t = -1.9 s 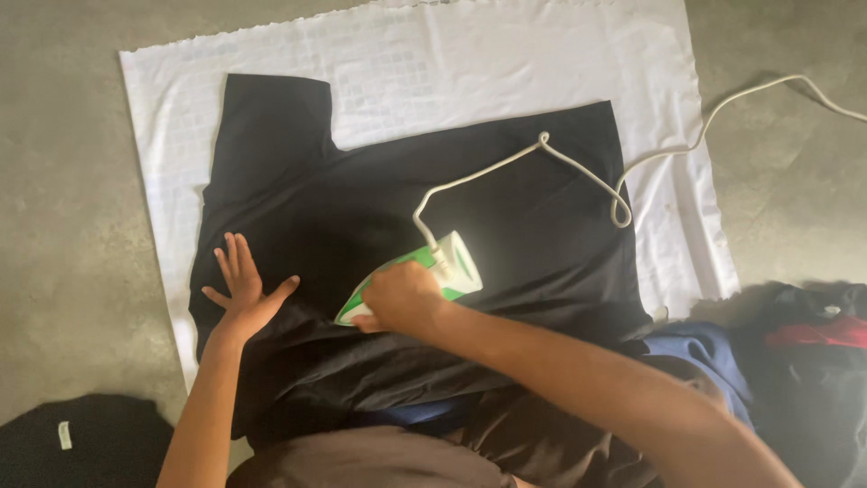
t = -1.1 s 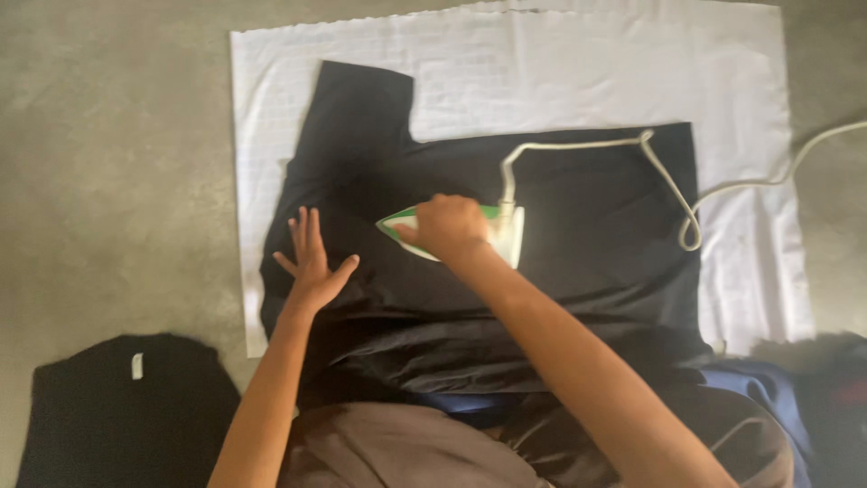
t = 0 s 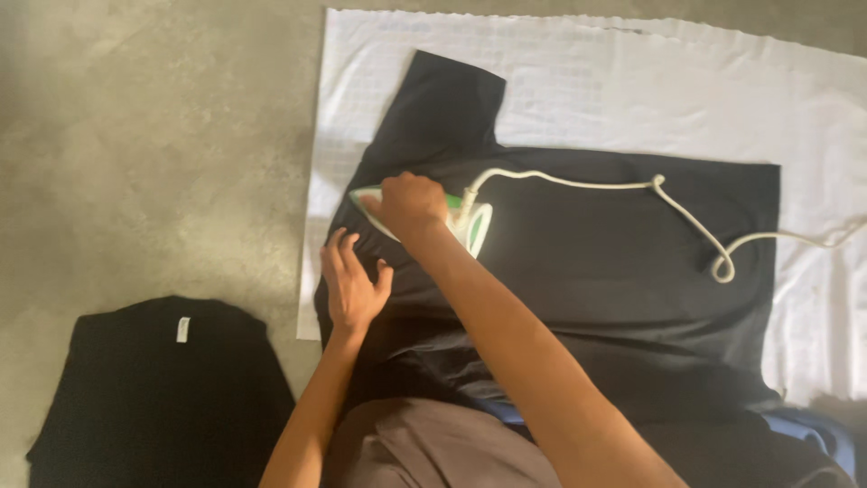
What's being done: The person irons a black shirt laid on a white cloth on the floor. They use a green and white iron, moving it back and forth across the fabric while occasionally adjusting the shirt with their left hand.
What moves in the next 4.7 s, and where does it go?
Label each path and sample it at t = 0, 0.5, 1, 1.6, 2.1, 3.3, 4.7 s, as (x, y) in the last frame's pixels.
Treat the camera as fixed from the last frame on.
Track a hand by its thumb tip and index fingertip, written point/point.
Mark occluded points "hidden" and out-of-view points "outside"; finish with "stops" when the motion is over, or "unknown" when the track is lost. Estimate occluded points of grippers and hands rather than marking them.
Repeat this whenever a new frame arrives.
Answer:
green and white iron: (425, 221) (604, 255) (608, 272) (672, 289) (511, 300) (431, 258) (571, 282)
left hand: (381, 265)/(356, 234) (382, 272)/(367, 231) (383, 271)/(382, 231) (378, 270)/(381, 232) (365, 263)/(374, 233) (302, 270)/(297, 232) (366, 267)/(376, 232)
right hand: (365, 199)/(397, 202) (553, 248)/(590, 250) (555, 274)/(592, 268) (623, 290)/(660, 290) (447, 308)/(479, 309) (367, 246)/(403, 252) (516, 283)/(548, 285)

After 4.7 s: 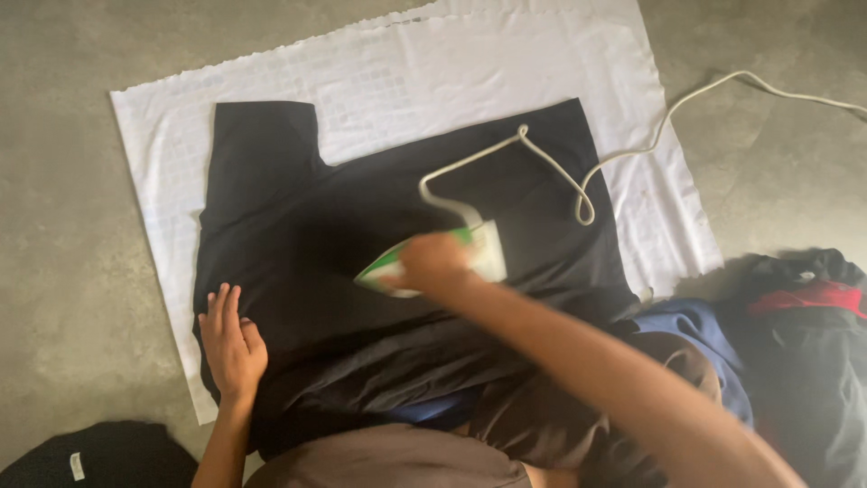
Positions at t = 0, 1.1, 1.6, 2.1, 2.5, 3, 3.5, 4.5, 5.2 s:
green and white iron: (436, 262) (582, 185) (532, 206) (563, 189) (592, 180) (615, 179) (613, 181) (620, 178) (620, 177)
black T-shirt: (404, 268) (426, 261) (422, 263) (394, 249) (388, 238) (382, 249) (382, 210) (379, 213) (374, 217)
left hand: (241, 323)/(236, 287) (225, 297)/(193, 279) (189, 270)/(175, 265) (137, 160)/(119, 161) (312, 147)/(313, 135) (506, 163)/(500, 168) (523, 21)/(506, 27) (532, 46)/(537, 40) (516, 92)/(525, 81)
right hand: (383, 283)/(420, 272) (597, 138)/(622, 187) (535, 163)/(567, 215) (584, 148)/(600, 208) (626, 146)/(621, 200) (649, 148)/(645, 205) (648, 154)/(645, 209) stops

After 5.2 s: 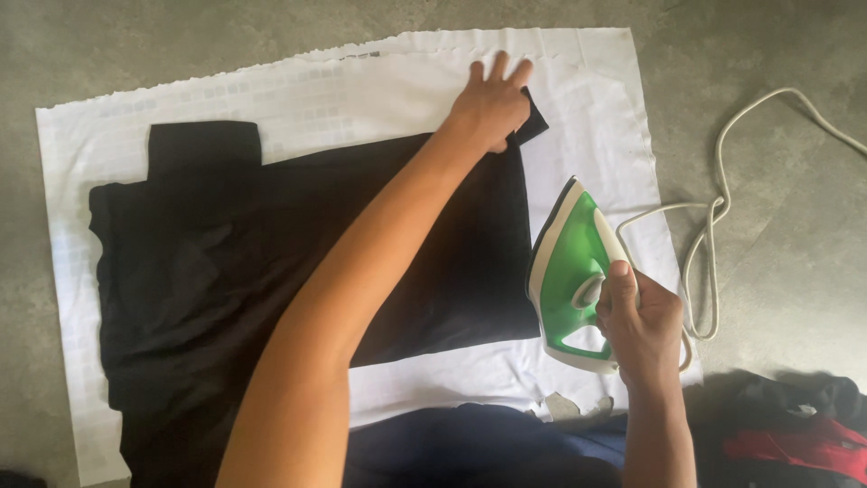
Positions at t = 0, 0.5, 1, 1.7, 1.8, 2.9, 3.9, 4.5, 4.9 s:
green and white iron: (580, 278) (578, 276) (577, 275) (599, 273) (607, 269) (628, 274) (632, 274) (625, 269) (628, 265)
black T-shirt: (312, 271) (312, 265) (308, 259) (317, 257) (318, 257) (387, 279) (362, 273) (326, 276) (319, 274)
left hand: (492, 144)/(502, 134) (525, 130)/(544, 115) (538, 124)/(529, 71) (518, 117)/(525, 99) (511, 185)/(517, 175) (116, 179)/(84, 181) (115, 168)/(74, 137) (544, 171)/(542, 152) (540, 142)/(532, 121)
right hand: (620, 259)/(612, 320) (621, 260)/(615, 320) (619, 260)/(610, 318) (644, 254)/(623, 314) (657, 254)/(632, 307) (684, 260)/(643, 303) (676, 277)/(653, 305) (683, 261)/(640, 310) (689, 257)/(637, 302)

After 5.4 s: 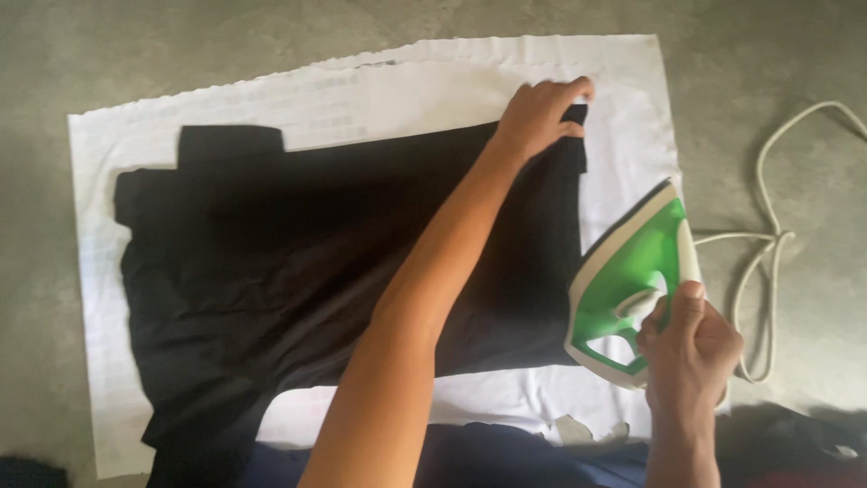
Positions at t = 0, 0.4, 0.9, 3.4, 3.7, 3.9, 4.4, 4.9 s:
green and white iron: (634, 289) (627, 299) (573, 297) hidden (581, 306) (396, 333) (224, 344) (225, 325)
black T-shirt: (345, 271) (369, 267) (368, 267) (386, 228) (360, 241) stops
left hand: (580, 135)/(584, 101) (227, 126)/(203, 95) (147, 140)/(128, 173) (167, 195)/(156, 181) (200, 348)/(184, 313) (212, 387)/(199, 350) (223, 381)/(190, 353) (219, 386)/(184, 358)
right hand: (689, 282)/(650, 324) (684, 288)/(642, 334) (612, 275)/(605, 336) unknown

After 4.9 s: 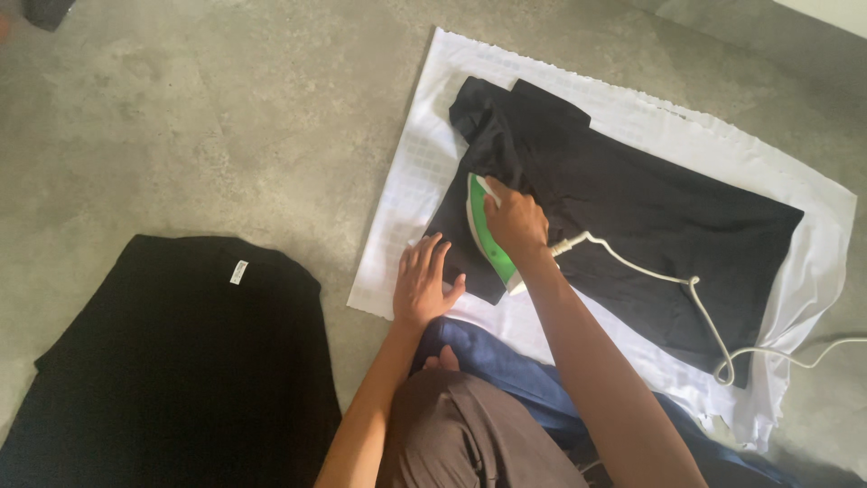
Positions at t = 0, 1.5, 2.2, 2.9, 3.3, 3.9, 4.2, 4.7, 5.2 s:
green and white iron: (504, 235) (488, 264) (513, 294) (500, 243) (602, 317) (783, 362) (811, 354) (856, 324) (711, 301)
black T-shirt: (610, 220) (610, 220) (610, 220) (610, 220) (610, 220) (613, 242) (610, 236) (581, 234) (599, 237)
left hand: (462, 278)/(449, 243) (398, 260)/(395, 237) (425, 268)/(419, 242) (426, 274)/(433, 258) (420, 271)/(416, 245) (404, 340)/(395, 359) (493, 305)/(484, 302) (723, 376)/(732, 377) (584, 290)/(591, 285)
right hand: (487, 197)/(487, 180) (459, 265)/(439, 254) (482, 287)/(469, 270) (482, 205)/(481, 192) (584, 288)/(575, 266) (789, 326)/(783, 303) (817, 318)/(810, 294) (864, 295)/(859, 269) (691, 288)/(702, 281)

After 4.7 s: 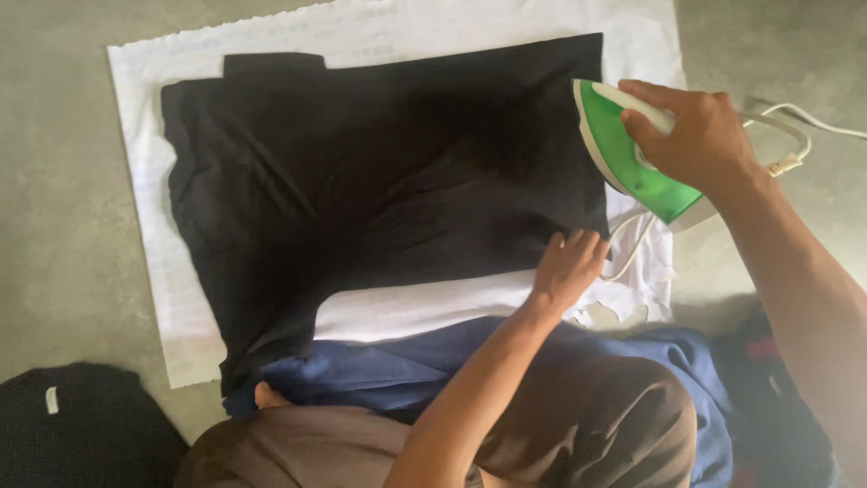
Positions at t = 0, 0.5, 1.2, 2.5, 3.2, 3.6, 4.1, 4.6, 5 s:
green and white iron: (642, 152) (507, 197) (373, 240) (475, 242) (573, 239) (418, 247) (558, 212) (373, 225) (547, 185)
left hand: (588, 255)/(594, 253) (378, 250)/(382, 241) (269, 321)/(247, 278) (295, 321)/(229, 256) (294, 322)/(227, 258) (293, 323)/(226, 258) (294, 323)/(227, 258) stops
right hand: (631, 117)/(623, 86) (474, 195)/(498, 177) (324, 268)/(369, 246) (419, 258)/(466, 246) (519, 243)/(564, 241) (362, 266)/(395, 254) (507, 218)/(554, 212) (326, 235)/(354, 221) (492, 181)/(537, 178)

